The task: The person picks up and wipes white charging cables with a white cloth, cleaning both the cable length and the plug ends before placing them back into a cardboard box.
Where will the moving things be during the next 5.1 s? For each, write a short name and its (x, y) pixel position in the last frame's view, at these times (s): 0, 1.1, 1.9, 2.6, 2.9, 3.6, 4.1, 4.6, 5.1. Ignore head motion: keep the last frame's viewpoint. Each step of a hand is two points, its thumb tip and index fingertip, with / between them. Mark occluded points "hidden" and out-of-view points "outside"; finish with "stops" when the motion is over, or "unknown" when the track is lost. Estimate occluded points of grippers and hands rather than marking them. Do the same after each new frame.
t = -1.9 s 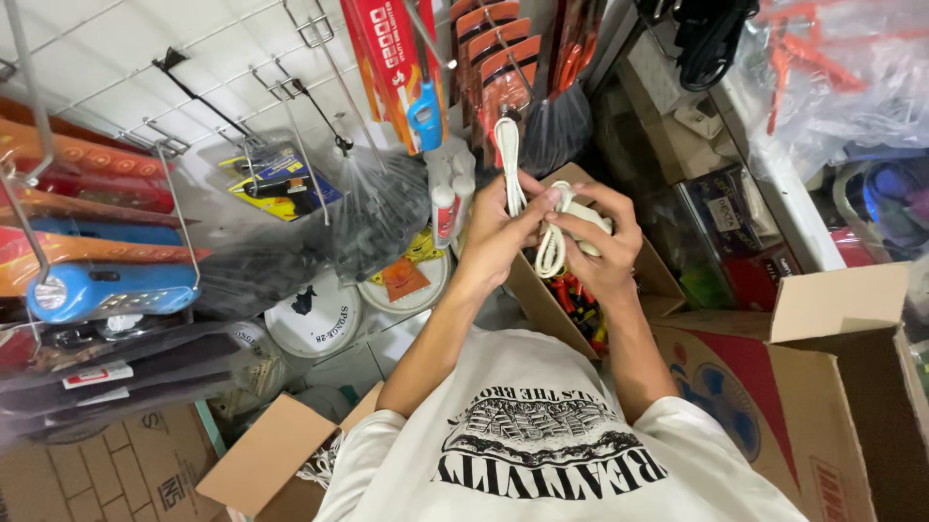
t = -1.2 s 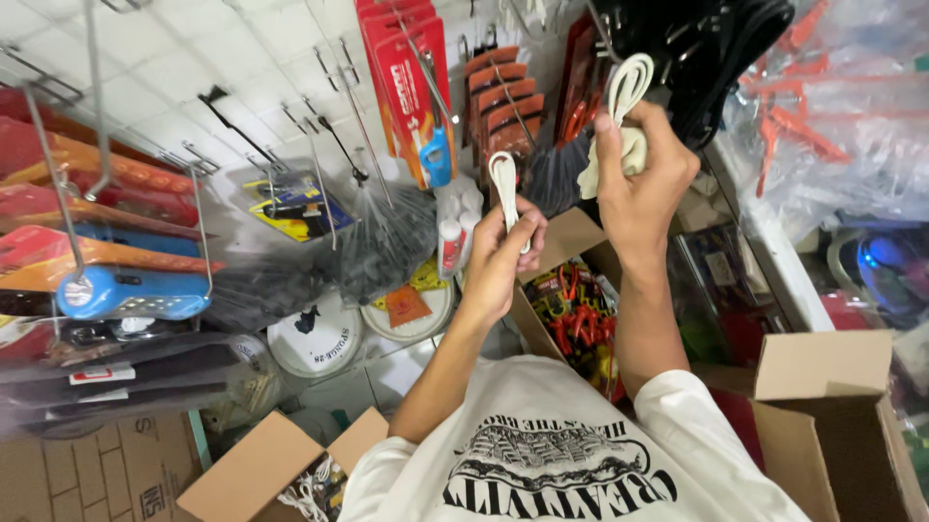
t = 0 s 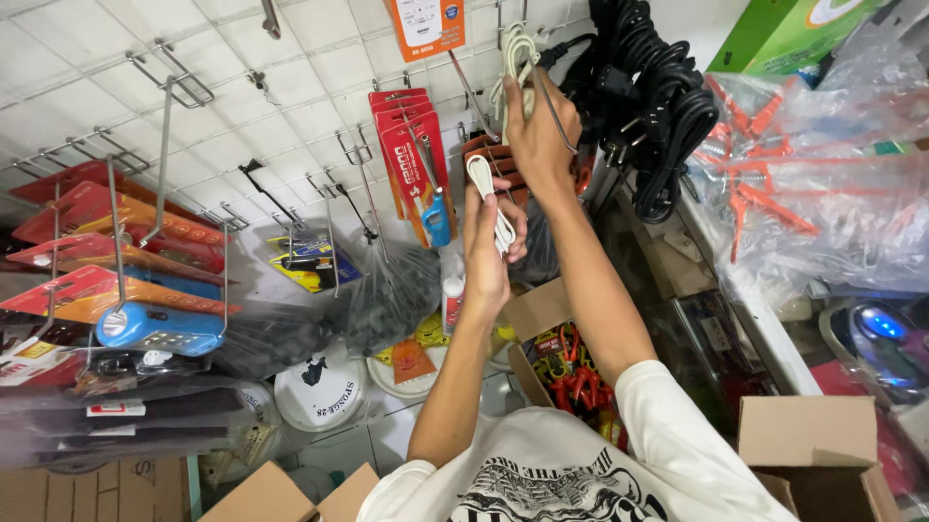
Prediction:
white cloth: (528, 104) (589, 263) (599, 247) (589, 208) (558, 163) (529, 132) (539, 248) (466, 406) outside
coiled white cable: (491, 203) (573, 226) (593, 211) (591, 164) (566, 123) (523, 84) hidden hidden hidden
left hand: (489, 193)/(506, 185) (555, 224)/(571, 234) (575, 250)/(563, 237) (542, 244)/(538, 232) (525, 240)/(526, 230) (499, 237)/(503, 231) (482, 267)/(487, 261) (431, 412)/(435, 405) outside
right hand: (510, 78)/(523, 78) (582, 222)/(570, 213) (592, 221)/(599, 191) (576, 180)/(591, 174) (553, 139)/(562, 128) (521, 110)/(533, 95) (533, 230)/(535, 220) (458, 397)/(458, 384) outside

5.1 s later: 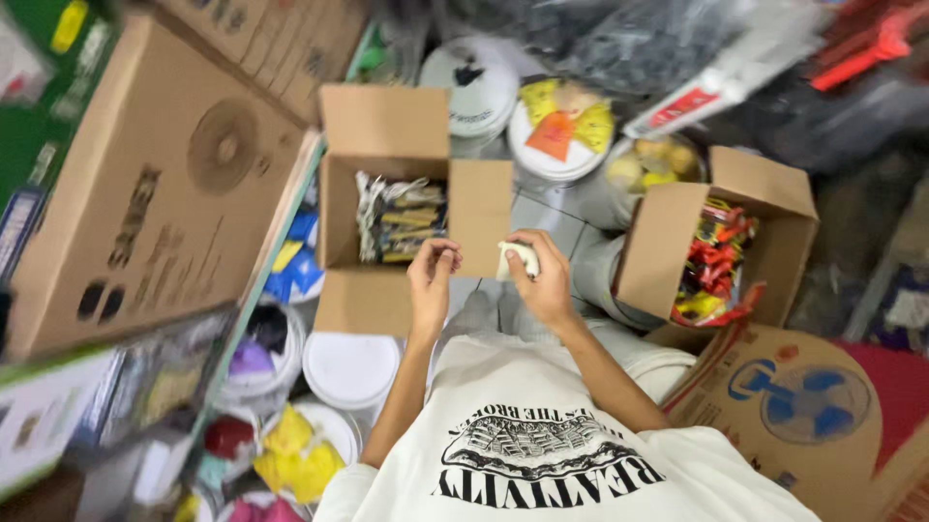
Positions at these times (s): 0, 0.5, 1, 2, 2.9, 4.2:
white cloth: (518, 260) (400, 248) (366, 203) hidden (409, 263) (545, 313)
coiled white cable with plug: hidden hidden hidden (368, 196) (389, 232) (528, 275)
small coiled white cable: hidden hidden hidden hidden (374, 223) (498, 271)
left hand: (451, 252)/(457, 250) (344, 285)/(351, 280) (345, 209)/(344, 199) (371, 184)/(370, 179) (381, 227)/(384, 221) (517, 287)/(522, 273)
right hand: (509, 252)/(513, 239) (390, 242)/(385, 233) (358, 206)/(362, 200) (367, 194)/(365, 191) (392, 244)/(391, 238) (537, 296)/(550, 291)

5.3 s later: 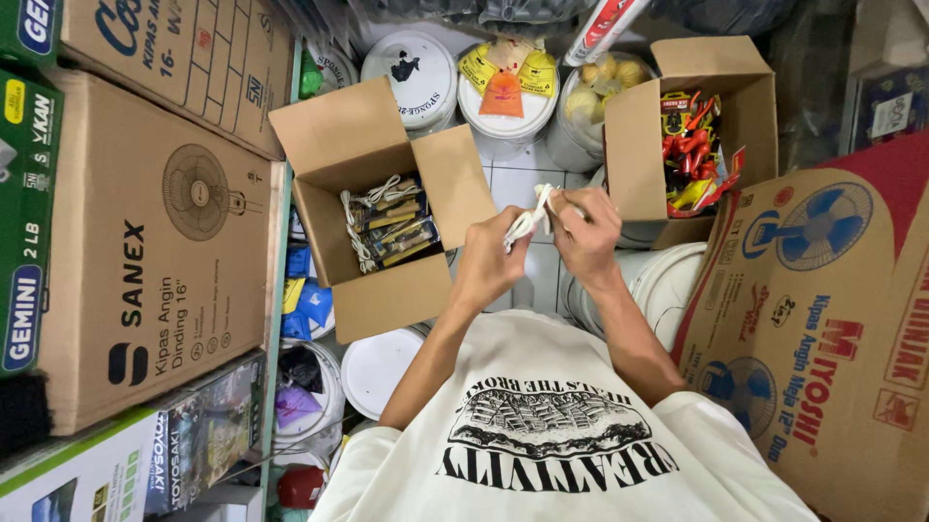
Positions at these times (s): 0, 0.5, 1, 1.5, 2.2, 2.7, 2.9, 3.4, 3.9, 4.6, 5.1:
white cloth: (569, 213) (563, 226) (567, 221) (574, 222) (573, 207) (567, 220) (590, 183) (570, 229) (596, 204) (573, 245) (524, 258)
coiled white cable with plug: (531, 218) (532, 211) (538, 222) (533, 199) (535, 204) (532, 220) (540, 224) (527, 230) (527, 227) (499, 207) (493, 213)
small coiled white cable: hidden hidden hidden (490, 219) (506, 216) (506, 233) (506, 239) (505, 257) (505, 260) (482, 235) (477, 216)
left hand: (529, 232)/(528, 220) (529, 231)/(518, 217) (516, 243)/(525, 228) (517, 222)/(513, 211) (538, 222)/(534, 209) (537, 234)/(536, 207) (538, 241)/(540, 228) (532, 234)/(540, 248) (536, 236)/(551, 248) (503, 213)/(522, 224) (495, 206)/(506, 206)
right hand: (547, 202)/(552, 200) (539, 218)/(556, 211) (557, 197)/(571, 195) (564, 201)/(588, 189) (570, 182)/(567, 183) (546, 207)/(568, 210) (577, 170)/(596, 176) (553, 218)/(570, 207) (601, 176)/(609, 170) (576, 217)/(564, 210) (503, 258)/(508, 244)

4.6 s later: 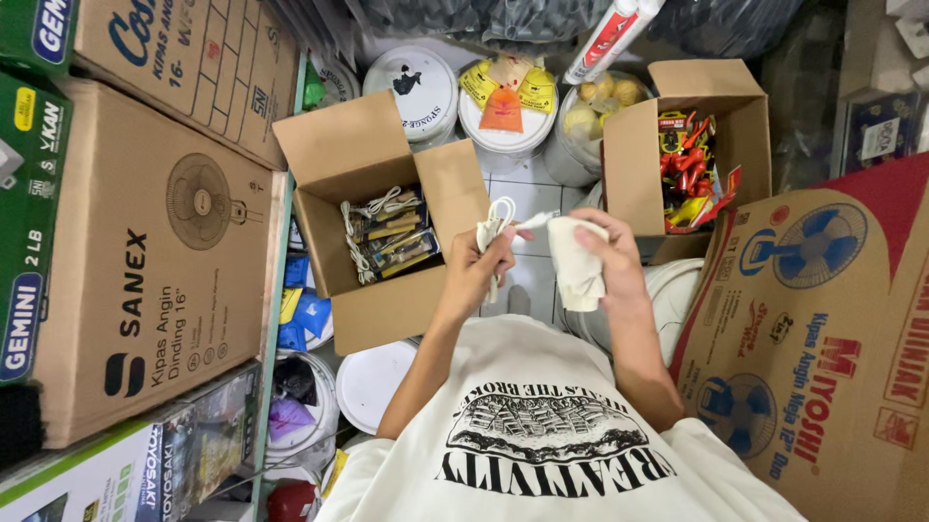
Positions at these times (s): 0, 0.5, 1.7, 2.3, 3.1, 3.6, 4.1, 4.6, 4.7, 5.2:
white cloth: (576, 261) (528, 273) (539, 255) (563, 242) (594, 235) (588, 240) (596, 240) (573, 253) (575, 250) (583, 236)
coiled white cable with plug: (504, 222) (497, 227) (500, 236) (534, 229) (565, 242) (549, 239) (539, 233) (541, 235) (542, 236) (564, 226)
small coiled white cable: (486, 249) (481, 230) (470, 233) (474, 245) (512, 253) (499, 250) (491, 247) (491, 249) (491, 249) (508, 250)
left hand: (508, 228)/(526, 239) (499, 221)/(511, 221) (501, 222)/(496, 232) (515, 233)/(510, 231) (555, 256)/(552, 243) (537, 250)/(538, 246) (527, 244)/(528, 238) (532, 251)/(528, 247) (531, 251)/(529, 247) (555, 250)/(554, 243)
right hand: (579, 233)/(567, 226) (507, 272)/(512, 258) (528, 250)/(531, 239) (555, 225)/(569, 216) (600, 215)/(599, 206) (573, 229)/(588, 221) (582, 225)/(600, 220) (553, 232)/(566, 210) (554, 232)/(567, 213) (582, 218)/(585, 213)

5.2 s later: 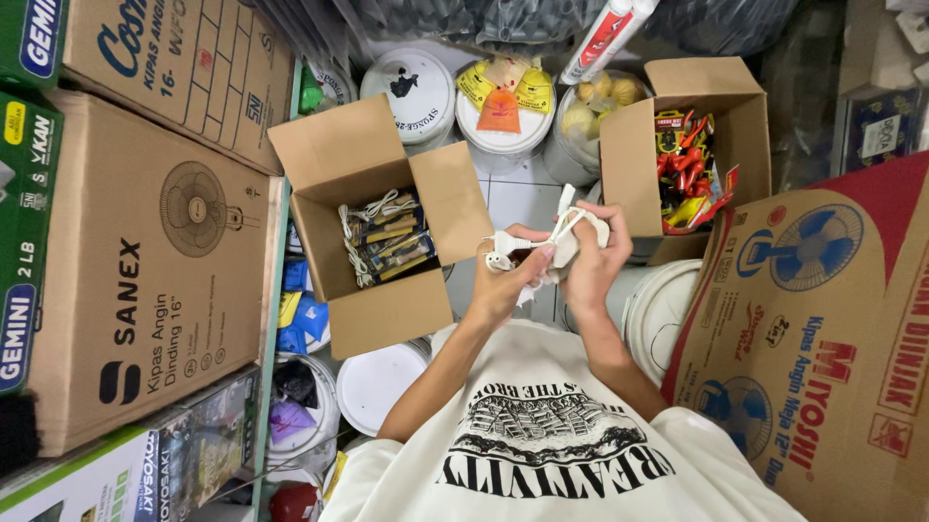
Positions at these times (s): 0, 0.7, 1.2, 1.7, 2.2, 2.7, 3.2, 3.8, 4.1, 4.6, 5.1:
white cloth: (579, 236) (569, 281) (568, 237) (591, 241) (642, 218) (704, 171) (740, 111) outside outside outside outside
coiled white cable with plug: (560, 226) (561, 225) (544, 248) (554, 215) (611, 191) (695, 132) (799, 76) outside outside outside outside
small coiled white cable: (504, 251) (498, 250) (506, 240) (505, 240) (570, 196) (662, 117) (711, 46) outside outside outside outside
left hand: (551, 251)/(550, 243) (540, 249)/(541, 241) (540, 237)/(530, 231) (542, 221)/(532, 199) (598, 168)/(598, 159) (677, 111)/(675, 84) (715, 42)/(722, 27) outside outside outside outside
right hand: (578, 218)/(581, 213) (570, 239)/(560, 219) (544, 258)/(550, 215) (563, 239)/(567, 224) (620, 205)/(605, 201) (703, 138)/(686, 133) (765, 60)/(770, 58) outside outside outside outside

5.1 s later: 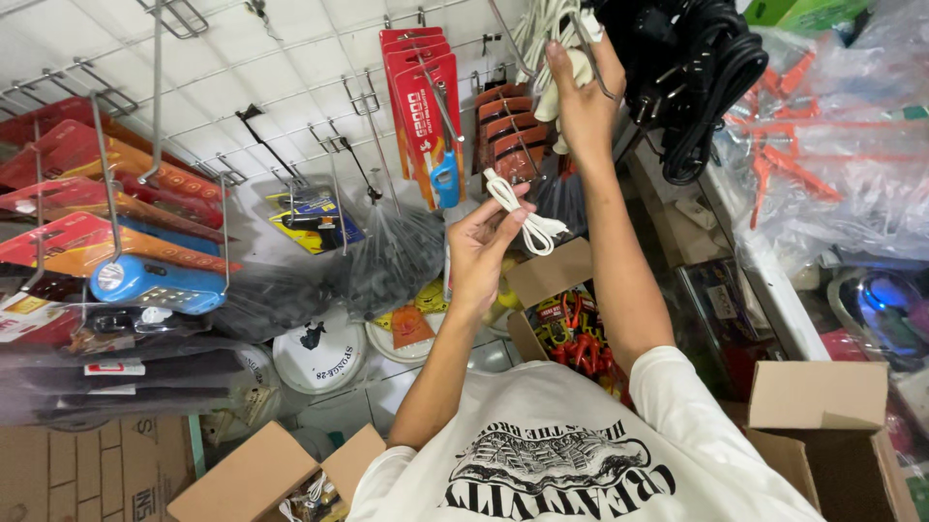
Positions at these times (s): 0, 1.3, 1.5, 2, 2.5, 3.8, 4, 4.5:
white cloth: (563, 84) (588, 288) (602, 307) (573, 317) (578, 303) (579, 311) (598, 312) (590, 333)
small coiled white cable: (523, 213) (556, 298) (552, 294) (555, 290) (552, 304) (554, 301) (559, 307) (563, 308)
left hand: (524, 214)/(524, 190) (556, 310)/(560, 292) (550, 305)/(555, 295) (548, 302)/(551, 279) (551, 310)/(556, 284) (554, 313)/(550, 302) (557, 314)/(557, 302) (558, 316)/(563, 300)
right hand: (553, 46)/(568, 24) (587, 275)/(597, 274) (594, 287)/(600, 277) (557, 303)/(568, 293) (564, 291)/(574, 282) (566, 303)/(574, 292) (586, 297)/(588, 291) (582, 314)/(590, 302)

